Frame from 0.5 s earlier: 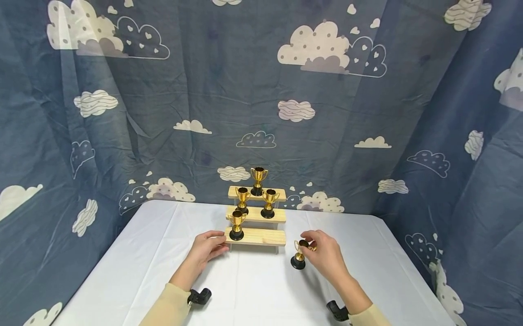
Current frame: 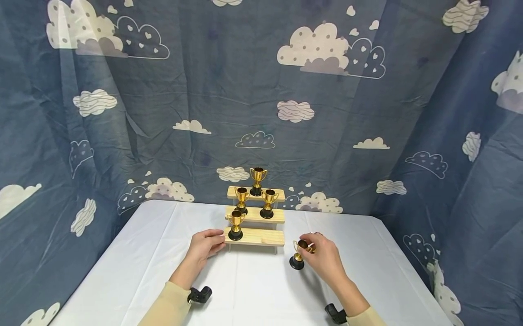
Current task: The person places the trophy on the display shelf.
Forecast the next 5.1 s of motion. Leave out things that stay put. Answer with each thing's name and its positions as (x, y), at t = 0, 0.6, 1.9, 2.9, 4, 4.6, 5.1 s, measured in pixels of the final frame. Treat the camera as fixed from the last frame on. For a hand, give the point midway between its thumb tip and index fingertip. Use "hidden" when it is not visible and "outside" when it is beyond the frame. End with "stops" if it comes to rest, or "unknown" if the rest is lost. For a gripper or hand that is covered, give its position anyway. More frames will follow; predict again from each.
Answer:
small gold trophy with black base: (300, 254) (300, 255) (283, 228) (257, 226) stops
right hand: (306, 243) (307, 244) (291, 216) (262, 214) (274, 210) (299, 218) (317, 223)

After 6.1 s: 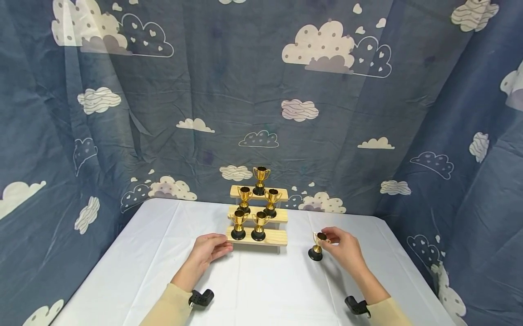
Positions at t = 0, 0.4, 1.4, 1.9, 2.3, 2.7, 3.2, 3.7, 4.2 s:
small gold trophy with black base: (318, 246) (319, 246) (313, 235) (298, 225) (287, 225) (281, 227) stops
right hand: (327, 235) (326, 236) (320, 224) (306, 215) (295, 213) (289, 216) (288, 217) (290, 217) (299, 217)

